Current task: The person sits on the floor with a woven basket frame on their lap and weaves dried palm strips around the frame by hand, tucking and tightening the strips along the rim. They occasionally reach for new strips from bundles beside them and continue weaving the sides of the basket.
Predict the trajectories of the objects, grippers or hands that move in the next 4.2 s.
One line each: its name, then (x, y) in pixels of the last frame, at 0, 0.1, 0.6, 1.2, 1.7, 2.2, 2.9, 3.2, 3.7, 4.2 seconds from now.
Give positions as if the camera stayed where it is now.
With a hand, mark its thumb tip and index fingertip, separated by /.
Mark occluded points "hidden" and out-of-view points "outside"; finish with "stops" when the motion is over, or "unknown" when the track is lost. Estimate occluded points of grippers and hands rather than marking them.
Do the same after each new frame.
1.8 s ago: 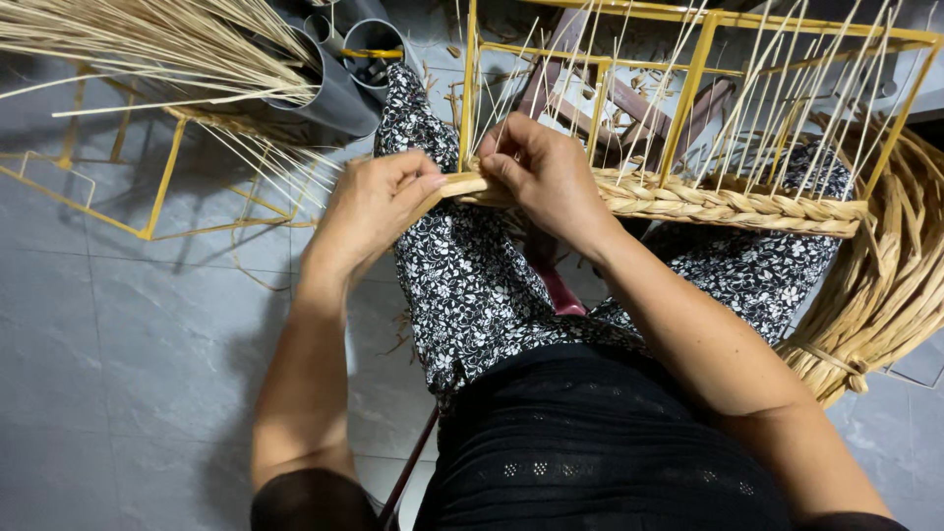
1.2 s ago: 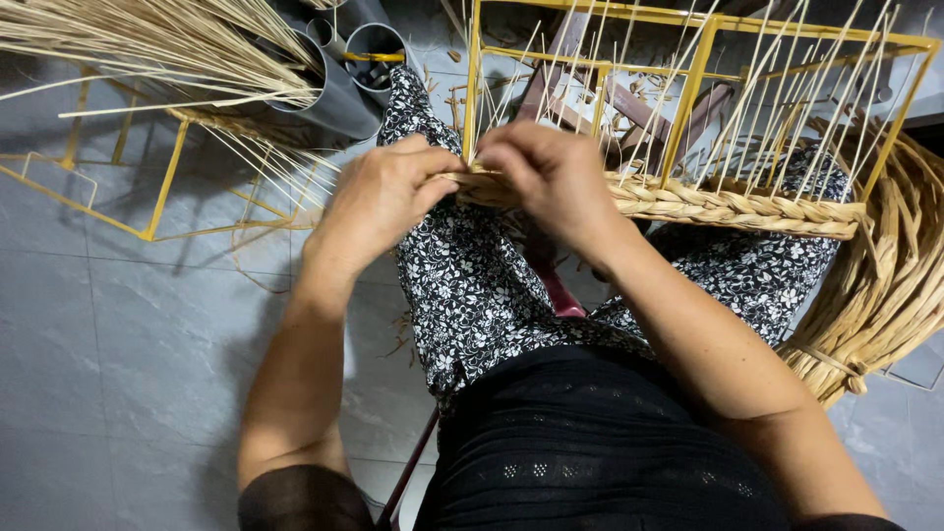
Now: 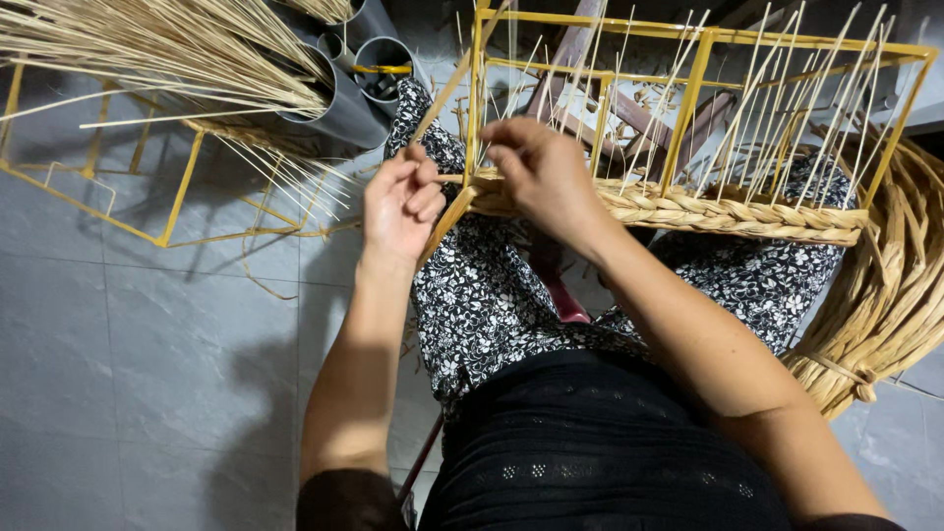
yellow wire basket frame with woven base: (681, 142) (680, 144) (681, 141) (682, 137) (686, 136) (693, 131) (696, 129) (693, 132) (687, 138) (699, 134)
left hand: (411, 158)/(419, 151) (402, 171)/(408, 166) (295, 166)/(290, 149) (504, 211)/(498, 191) (520, 217)/(519, 178) (544, 210)/(548, 186) (583, 174)/(574, 170) (641, 181)/(628, 173) (619, 175)/(601, 175) (641, 225)/(672, 194)
right hand: (495, 148)/(486, 134) (521, 134)/(509, 118) (497, 146)/(501, 142) (515, 149)/(523, 146) (549, 154)/(560, 154) (604, 145)/(602, 145) (664, 155)/(649, 151) (692, 173)/(680, 168) (682, 193)/(676, 179) (758, 209)/(761, 203)

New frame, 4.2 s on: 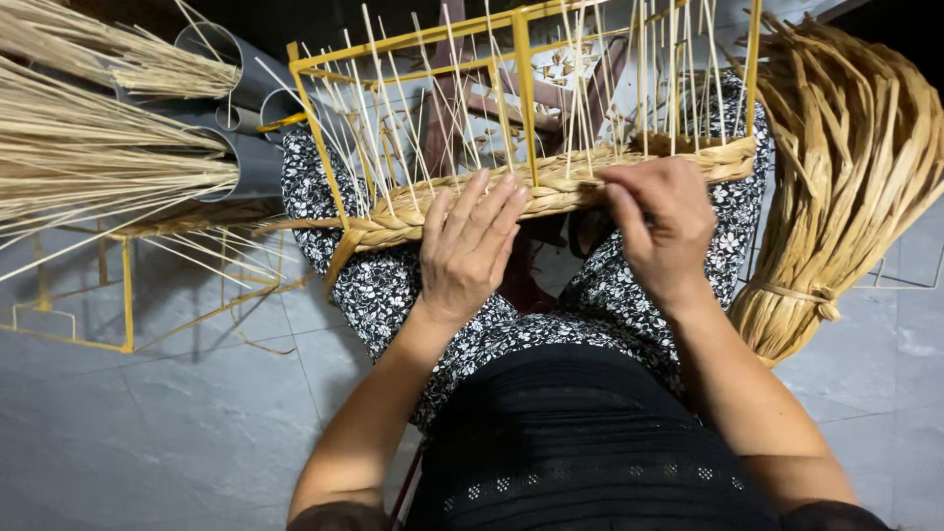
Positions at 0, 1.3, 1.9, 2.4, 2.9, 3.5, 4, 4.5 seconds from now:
left hand: (513, 224)/(522, 189) (582, 167)/(565, 170) (565, 174)/(552, 157) (546, 225)/(567, 193) (663, 221)/(696, 177) (653, 210)/(690, 172) (646, 214)/(683, 177) (620, 228)/(657, 195)
right hand: (609, 180)/(609, 173) (648, 150)/(653, 142) (744, 142)/(749, 124) (737, 162)/(746, 135) (738, 122)/(747, 130) (797, 105)/(786, 111) (722, 122)/(729, 129) (726, 128)/(720, 130)

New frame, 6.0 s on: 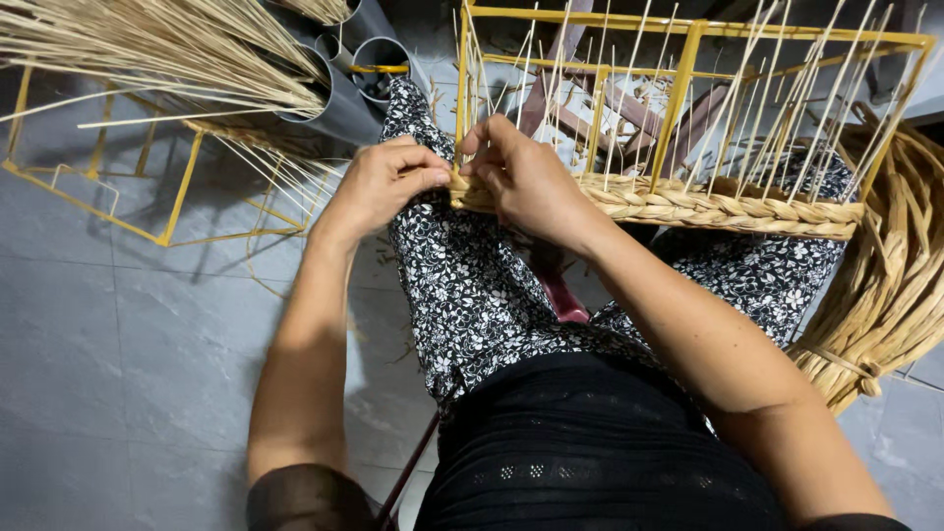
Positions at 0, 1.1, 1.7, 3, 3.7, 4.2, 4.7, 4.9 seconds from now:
yellow wire basket frame with woven base: (679, 136) (632, 96) (638, 186) (636, 209) (655, 213) (644, 208) (649, 207) (654, 204)
left hand: (442, 176)/(442, 170) (380, 88)/(395, 75) (519, 235)/(541, 175) (894, 368)/(888, 343) (919, 469)/outside (773, 389)/(766, 367) (781, 394)/(821, 361) (807, 389)/(781, 379)
right hand: (480, 170)/(472, 149) (704, 99)/(703, 99) (895, 322)/(898, 307) (885, 371)/(882, 360) (871, 373)/(886, 358) (874, 354)/(879, 356) outside (852, 401)/(876, 368)

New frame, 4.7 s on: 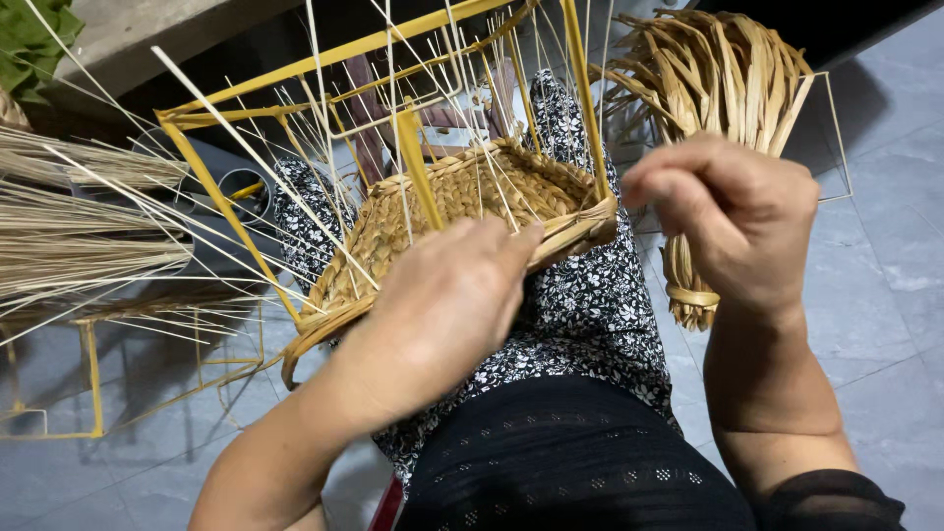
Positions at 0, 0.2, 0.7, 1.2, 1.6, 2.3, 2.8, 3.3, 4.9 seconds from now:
long dried palm strip: hidden hidden hidden hidden hidden hidden (821, 104) (834, 77) (787, 168)
left hand: (516, 272)/(529, 227) (501, 256)/(504, 259) (526, 207)/(547, 208) (536, 248)/(540, 200) (465, 267)/(463, 251) (710, 285)/(759, 261) (701, 289)/(741, 255) (708, 271)/(726, 253) (781, 277)/(813, 234)
right hand: (633, 178)/(618, 164) (571, 245)/(556, 208) (568, 212)/(561, 197) (557, 222)/(542, 207) (555, 214)/(561, 201) (805, 133)/(807, 127) (786, 122)/(791, 130) (791, 93)/(802, 96) (848, 96)/(811, 113)

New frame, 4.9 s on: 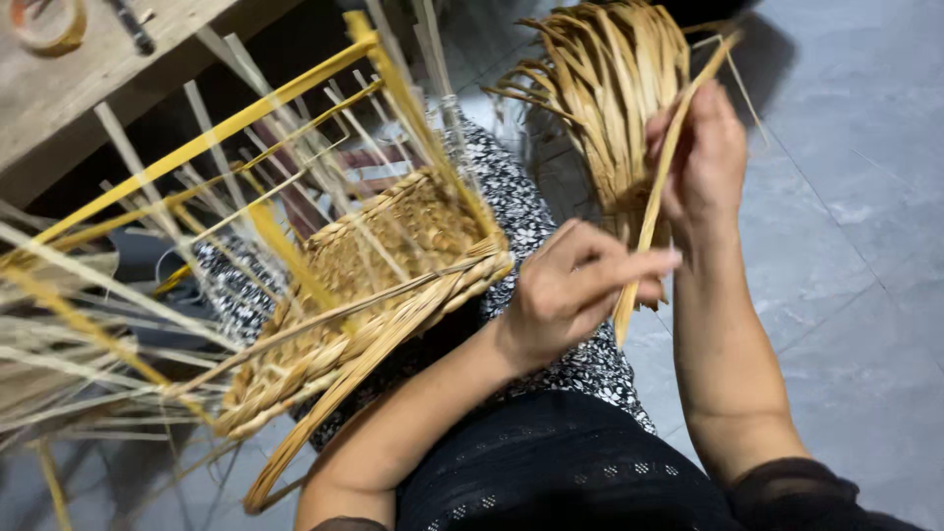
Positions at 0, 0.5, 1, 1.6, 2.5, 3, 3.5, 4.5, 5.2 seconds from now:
yellow wire basket frame with woven base: (302, 258) (302, 258) (316, 265) (314, 257) (313, 261) (316, 246) (325, 259) (318, 261) (318, 265)
long dried palm strip: (659, 177) hidden hidden (197, 398) (209, 441) (346, 441) (346, 441) (341, 513) (221, 455)
right hand: (711, 88)/(684, 109) (626, 181)/(615, 200) (431, 276)/(410, 246) (478, 291)/(480, 283) (487, 303)/(486, 298) (491, 307)/(490, 299) (490, 304)/(491, 300) (486, 322)/(486, 317) (441, 251)/(437, 249)

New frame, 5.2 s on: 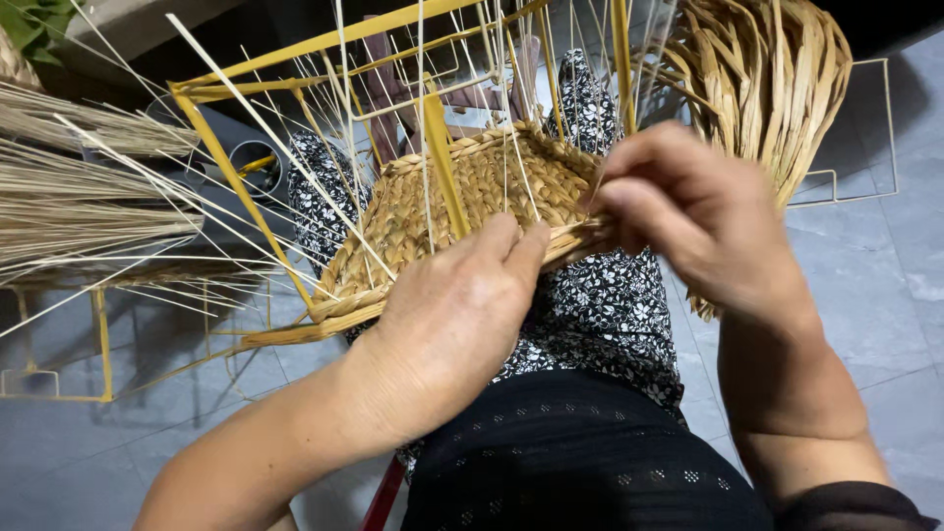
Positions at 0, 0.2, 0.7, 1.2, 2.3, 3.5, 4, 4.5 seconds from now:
long dried palm strip: (325, 327) (310, 323) (342, 172) (425, 185) (519, 275) (319, 150) (377, 79) (470, 286)
left hand: (507, 285)/(530, 227) (512, 274)/(516, 239) (539, 281)/(510, 284) (515, 180)/(547, 215) (501, 318)/(480, 283) (501, 241)/(492, 256) (463, 261)/(515, 259) (445, 298)/(427, 249)
right hand: (614, 179)/(605, 178) (591, 239)/(583, 204) (552, 231)/(558, 213) (574, 214)/(570, 198) (550, 224)/(555, 212) (530, 244)/(527, 221) (535, 225)/(531, 211) (505, 240)/(499, 228)

